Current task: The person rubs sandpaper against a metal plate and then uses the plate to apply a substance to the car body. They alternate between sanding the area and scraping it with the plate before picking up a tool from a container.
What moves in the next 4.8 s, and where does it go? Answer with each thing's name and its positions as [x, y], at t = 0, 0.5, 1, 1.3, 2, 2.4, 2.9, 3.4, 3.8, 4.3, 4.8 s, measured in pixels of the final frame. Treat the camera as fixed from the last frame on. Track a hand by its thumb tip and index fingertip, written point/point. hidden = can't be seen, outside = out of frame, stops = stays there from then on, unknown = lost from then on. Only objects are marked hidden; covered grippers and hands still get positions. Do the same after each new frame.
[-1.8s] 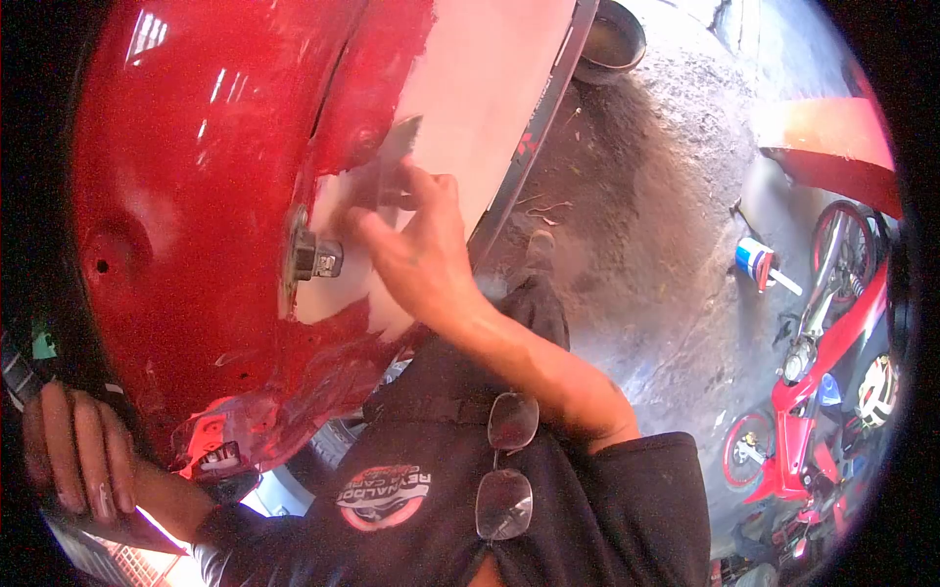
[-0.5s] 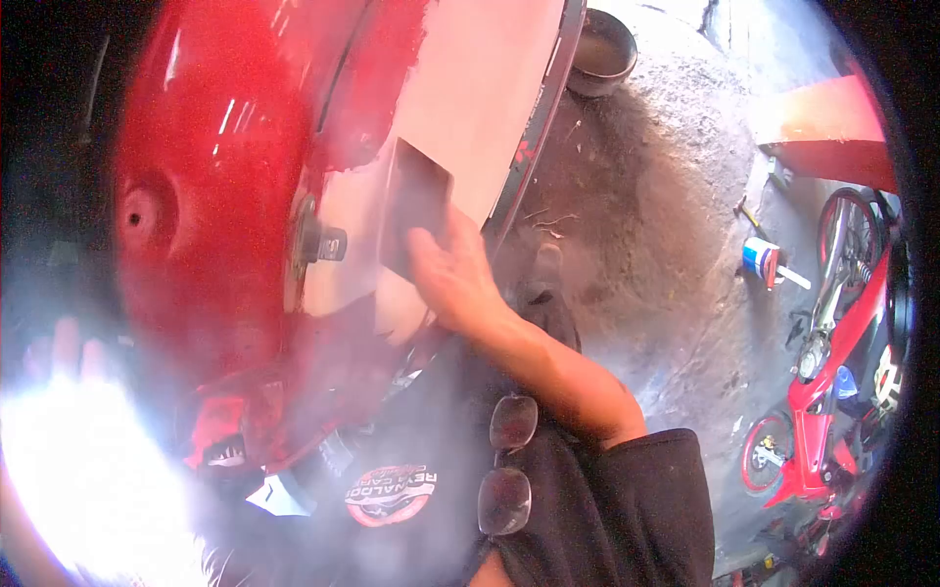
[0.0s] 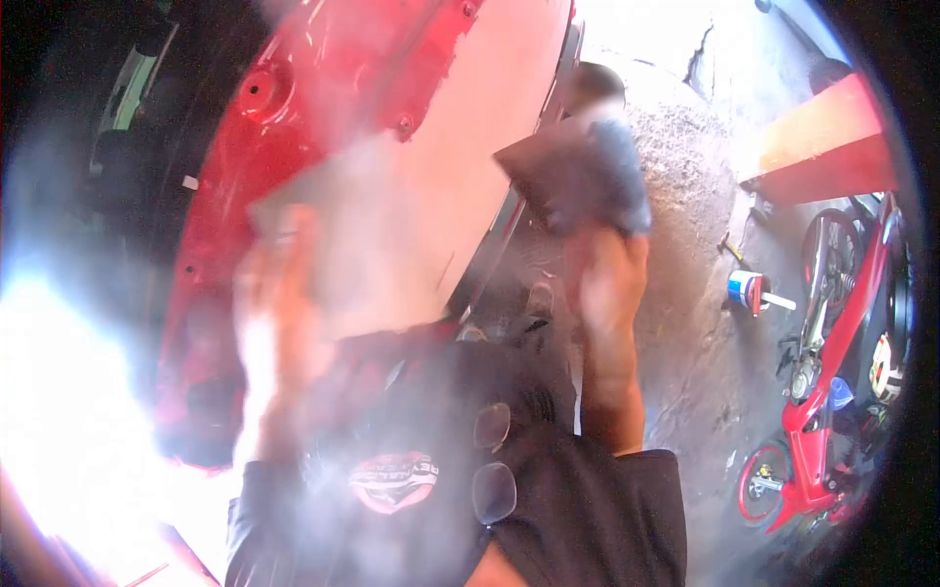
shiny mottled metal spreader plate: [555, 173] [541, 218] [494, 248] [473, 217] [475, 214] [463, 196] [481, 203] [467, 182] [406, 199] [479, 162] [416, 186]
dull grey metal spreader plate: [352, 235] [418, 213] [163, 261] [140, 295] [101, 372] stops
left hand: [301, 222]/[306, 212] [391, 191]/[399, 186] [121, 250]/[156, 235] [53, 302]/[74, 299] [50, 307]/[58, 312] [57, 299]/[63, 308] [61, 292]/[61, 309] [58, 290]/[61, 306] [54, 291]/[58, 310] [44, 292]/[48, 311] [45, 296]/[52, 318]
right hand: [583, 225]/[581, 193] [546, 266]/[531, 205] [503, 264]/[491, 255] [477, 220]/[466, 214] [475, 225]/[465, 223] [452, 209]/[447, 202] [484, 210]/[473, 209] [452, 195]/[452, 189] [409, 232]/[424, 197] [476, 162]/[465, 165] [431, 222]/[434, 187]

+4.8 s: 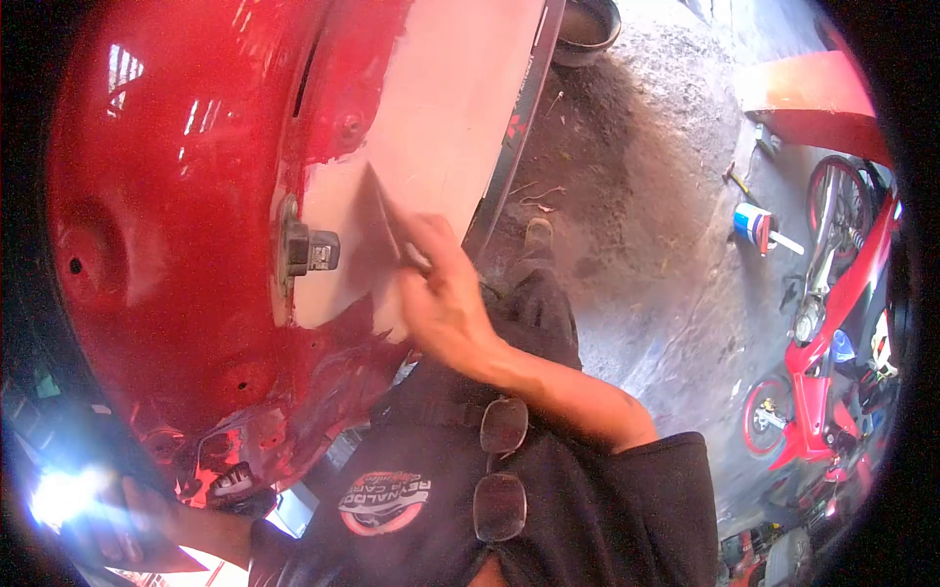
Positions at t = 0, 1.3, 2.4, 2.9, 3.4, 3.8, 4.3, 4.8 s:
shiny mottled metal spreader plate: [382, 213] [475, 182] [481, 206] [461, 170] [424, 178] [360, 233] [451, 184] [364, 229]
left hand: [73, 522]/[95, 547] [80, 516]/[95, 535] [77, 523]/[90, 538] [75, 529]/[85, 542] [78, 512]/[88, 523] [78, 522]/[88, 532] [77, 527]/[86, 537] [77, 515]/[84, 523]
right hand: [411, 262]/[407, 206] [477, 193]/[465, 187] [482, 220]/[467, 212] [456, 194]/[448, 188] [405, 213]/[429, 179] [364, 280]/[385, 216] [440, 206]/[433, 193] [370, 278]/[383, 213]

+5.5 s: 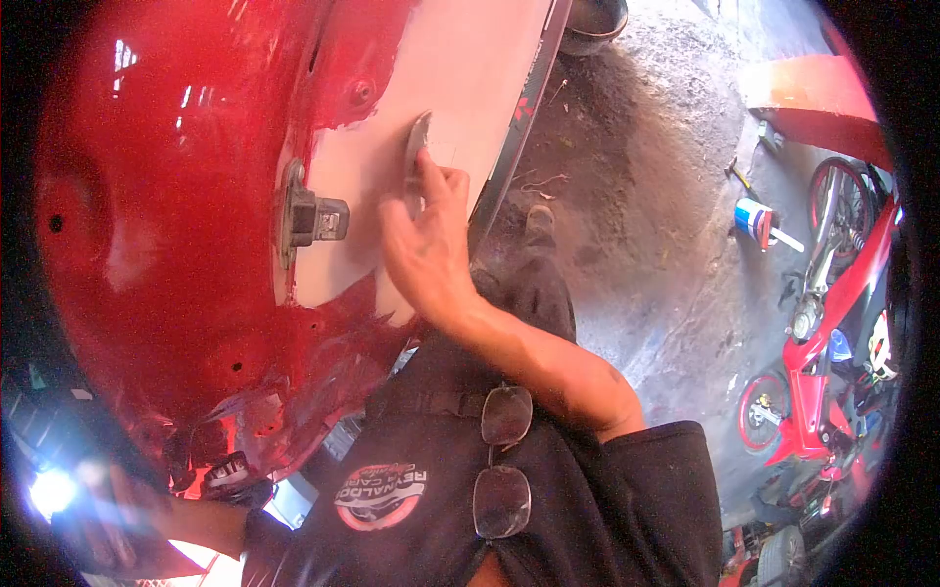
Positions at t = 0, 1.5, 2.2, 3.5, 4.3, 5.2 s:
shiny mottled metal spreader plate: [416, 161] [454, 231] [559, 375] hidden [614, 489] [582, 506]
dull grey metal spreader plate: [150, 559] [112, 514] [427, 435] hidden [536, 511] [538, 456]
left hand: [67, 509]/[71, 514] [120, 547]/[122, 546] [400, 420]/[428, 408] outside [524, 510]/[539, 512] [532, 460]/[543, 442]
right hand: [396, 203]/[429, 153] [447, 235]/[433, 218] [573, 375]/[571, 361] [644, 445]/[644, 432] [616, 509]/[628, 485] [583, 520]/[592, 504]

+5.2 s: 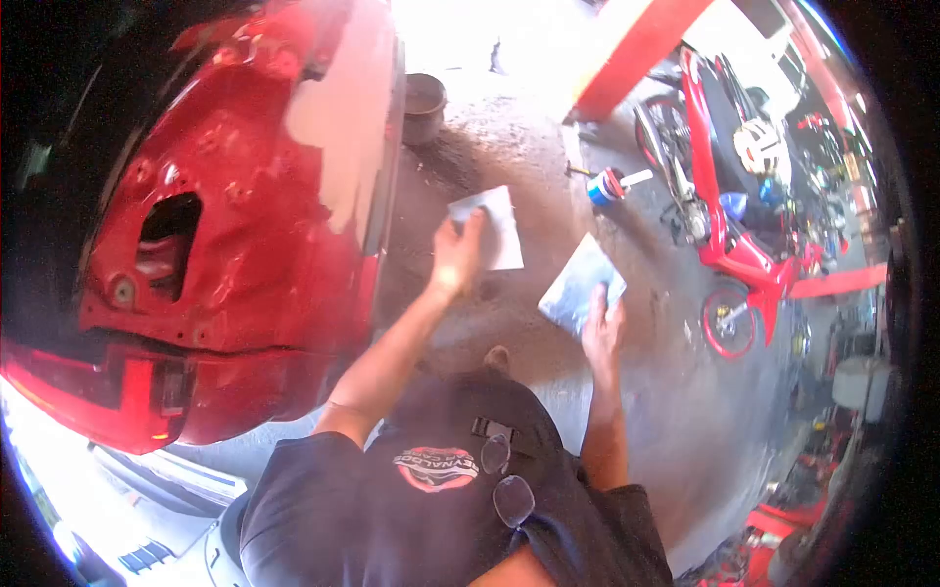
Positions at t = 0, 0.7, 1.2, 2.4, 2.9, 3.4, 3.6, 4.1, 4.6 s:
shiny mottled metal spreader plate: [580, 285] [644, 285] [633, 325] hidden [597, 335] [452, 385] [406, 430] [395, 409] [393, 374]
dull grey metal spreader plate: [488, 229] [548, 278] [582, 265] hidden [450, 423] [434, 384] [388, 393] [405, 402] [382, 386]
left hand: [479, 215]/[483, 216] [555, 264]/[550, 264] [587, 252]/[583, 256] [428, 406]/[430, 417] [441, 425]/[447, 425] [412, 384]/[426, 369] [374, 406]/[391, 370] [375, 410]/[396, 375] [354, 397]/[371, 352]
right hand: [594, 288]/[590, 285] [662, 278]/[652, 272] [646, 319]/[641, 318] [588, 427]/[590, 428] [604, 332]/[601, 330] [456, 390]/[456, 376] [405, 431]/[402, 419] [401, 422]/[405, 417] [407, 395]/[404, 385]

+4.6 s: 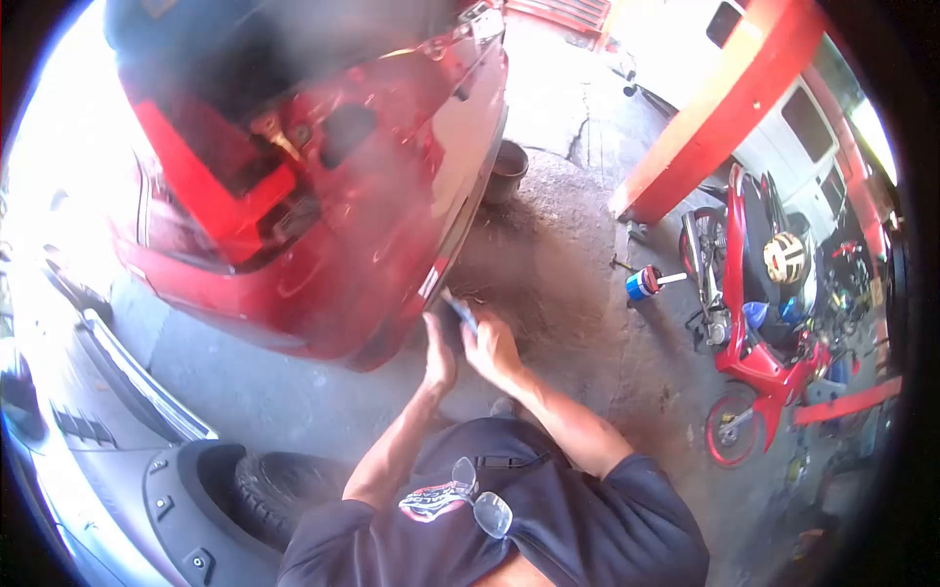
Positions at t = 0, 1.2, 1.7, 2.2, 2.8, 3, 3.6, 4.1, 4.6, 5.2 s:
shiny mottled metal spreader plate: [461, 311] [604, 271] [629, 275] [636, 287] [636, 303] [630, 308] [580, 364] [637, 314] [644, 309] [621, 319]
dull grey metal spreader plate: [445, 323] [574, 281] [606, 311] [614, 310] [620, 318] [638, 340] [595, 255] [629, 336] [630, 336] [637, 339]
left hand: [424, 317]/[443, 299] [559, 266]/[575, 259] [605, 317]/[611, 299] [600, 305]/[613, 286] [617, 325]/[621, 310] [634, 344]/[649, 330] [604, 259]/[595, 253] [619, 348]/[636, 333] [616, 340]/[629, 327] [614, 337]/[645, 319]
right hand: [467, 331]/[466, 326] [597, 293]/[596, 294] [649, 266]/[640, 258] [638, 286]/[625, 291] [652, 295]/[625, 295] [639, 298]/[611, 296] [591, 339]/[578, 336] [658, 312]/[649, 311] [667, 311]/[652, 309] [644, 327]/[632, 322]

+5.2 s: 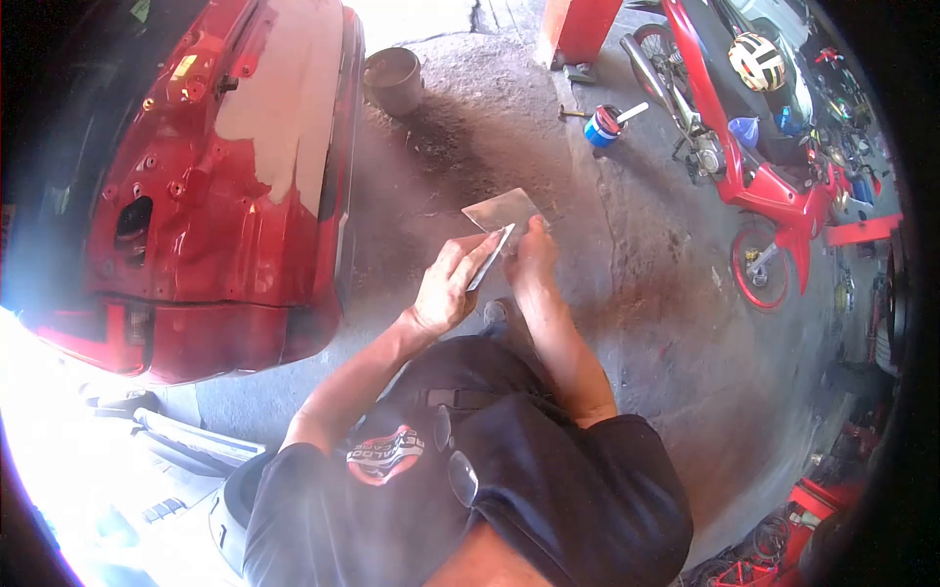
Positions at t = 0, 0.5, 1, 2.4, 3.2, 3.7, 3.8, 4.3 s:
shiny mottled metal spreader plate: [504, 214] [506, 195] [517, 195] [497, 231] [416, 249] [415, 268] [398, 271] [330, 282]
dull grey metal spreader plate: [489, 257] [486, 240] [490, 254] [423, 249] [369, 304] [330, 302] [320, 294] [259, 296]
left hand: [458, 263]/[484, 229] [476, 256]/[490, 229] [470, 257]/[487, 238] [412, 241]/[414, 253] [354, 276]/[383, 284] [316, 283]/[345, 295] [304, 278]/[333, 289] [245, 289]/[264, 284]
right hand: [541, 213]/[525, 210] [528, 191]/[514, 202] [545, 186]/[524, 205] [492, 231]/[494, 225] [412, 283]/[419, 275] [408, 271]/[403, 271] [392, 272]/[387, 276] [335, 274]/[335, 286]

